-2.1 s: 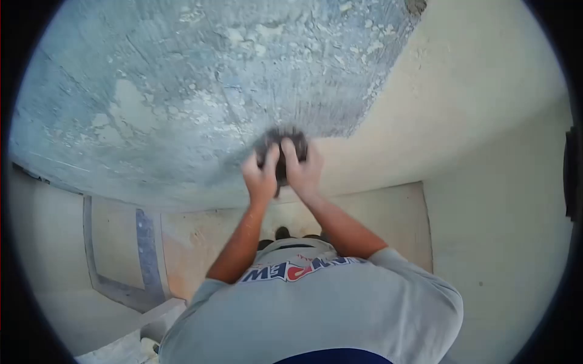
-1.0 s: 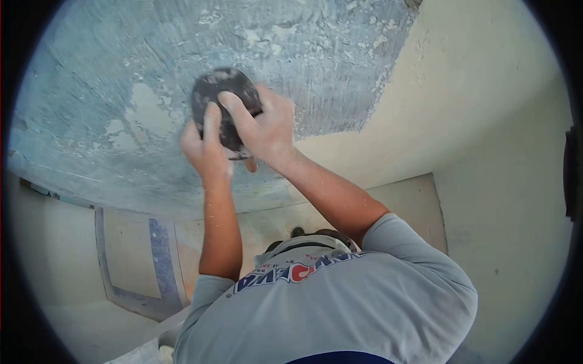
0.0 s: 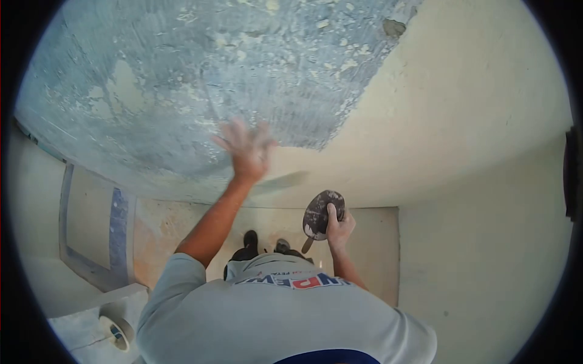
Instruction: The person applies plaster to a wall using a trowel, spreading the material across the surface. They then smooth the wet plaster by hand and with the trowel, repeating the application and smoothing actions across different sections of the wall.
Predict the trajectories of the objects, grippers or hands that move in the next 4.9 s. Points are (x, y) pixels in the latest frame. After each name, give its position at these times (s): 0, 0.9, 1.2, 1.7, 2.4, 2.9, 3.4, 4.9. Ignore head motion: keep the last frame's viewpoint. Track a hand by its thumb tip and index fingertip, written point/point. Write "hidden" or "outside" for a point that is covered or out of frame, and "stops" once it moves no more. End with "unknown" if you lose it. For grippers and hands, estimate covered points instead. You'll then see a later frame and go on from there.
dark oval trowel with wooden handle: (322, 215) (359, 225) (347, 224) (227, 211) (238, 188) (253, 173) (251, 172) (248, 168)
left hand: (268, 140)/(261, 120) (305, 220)/(317, 199) (225, 250)/(224, 243) (211, 212)/(229, 206) (231, 186)/(237, 185) (246, 167)/(249, 170) (244, 165)/(247, 167) (243, 161)/(245, 163)
right hand: (331, 203)/(332, 208) (373, 218)/(368, 219) (355, 219)/(350, 214) (234, 208)/(229, 204) (240, 186)/(244, 184) (255, 171)/(262, 168) (254, 168)/(260, 168) (252, 164)/(258, 165)

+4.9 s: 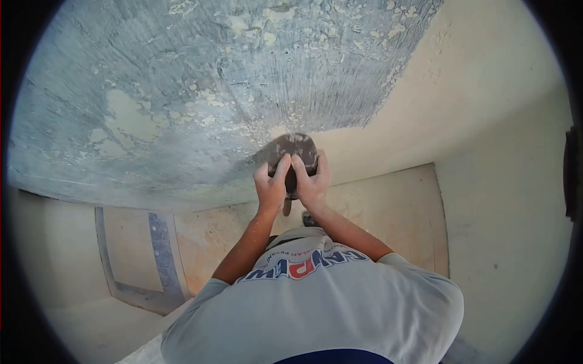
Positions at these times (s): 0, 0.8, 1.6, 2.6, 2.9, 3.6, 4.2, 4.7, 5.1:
dark oval trowel with wooden handle: (292, 163) (291, 168) (295, 166) (287, 164) (286, 161) (288, 150) (290, 160) (283, 157) (282, 161)
left hand: (285, 157)/(287, 159) (282, 159)/(284, 161) (290, 160)/(293, 161) (278, 157)/(280, 161) (281, 154)/(282, 157) (281, 150)/(283, 153) (283, 155)/(286, 159) (275, 151)/(277, 154) (275, 155)/(277, 158)
right hand: (296, 158)/(302, 158) (293, 162)/(299, 161) (299, 160)/(306, 160) (289, 156)/(297, 155) (290, 155)/(298, 155) (291, 149)/(298, 148) (292, 155)/(298, 154) (285, 149)/(293, 148) (285, 154)/(291, 153)

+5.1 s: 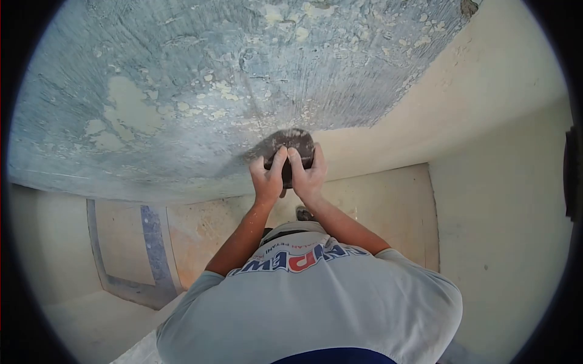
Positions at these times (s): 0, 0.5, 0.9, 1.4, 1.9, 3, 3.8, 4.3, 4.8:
dark oval trowel with wooden handle: (289, 157) (289, 153) (287, 156) (283, 152) (282, 164) (288, 153) (306, 161) (386, 169) (394, 190)
left hand: (282, 152)/(283, 155) (282, 149)/(282, 149) (279, 150)/(280, 150) (276, 153)/(276, 154) (274, 157)/(276, 159) (280, 148)/(281, 151) (297, 157)/(295, 161) (352, 148)/(348, 124) (363, 142)/(362, 119)
right hand: (292, 151)/(298, 150) (292, 146)/(299, 146) (289, 150)/(295, 148) (287, 147)/(295, 145) (284, 156)/(291, 155) (291, 146)/(299, 145) (312, 155)/(317, 155) (396, 161)/(394, 160) (406, 182)/(402, 182)

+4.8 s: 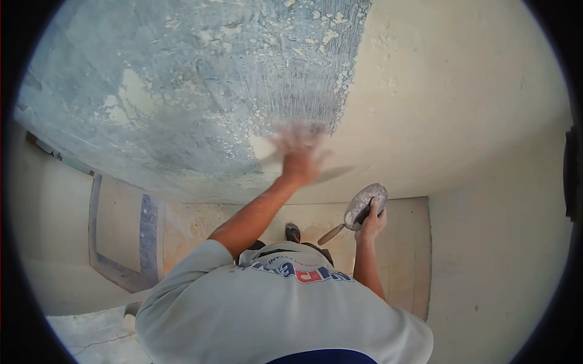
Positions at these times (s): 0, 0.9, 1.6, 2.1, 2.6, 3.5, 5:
dark oval trowel with wooden handle: (364, 207) (282, 280) (365, 287) (397, 282) (372, 278) (271, 237) (323, 171)
left hand: (324, 149)/(317, 124) (267, 300)/(274, 293) (328, 299)/(332, 294) (372, 295)/(365, 289) (360, 294)/(358, 286) (260, 233)/(268, 228) (319, 164)/(320, 168)
right hand: (377, 199)/(374, 199) (290, 285)/(287, 282) (372, 292)/(371, 296) (405, 287)/(402, 290) (384, 281)/(378, 273) (274, 235)/(278, 229) (330, 160)/(331, 167)

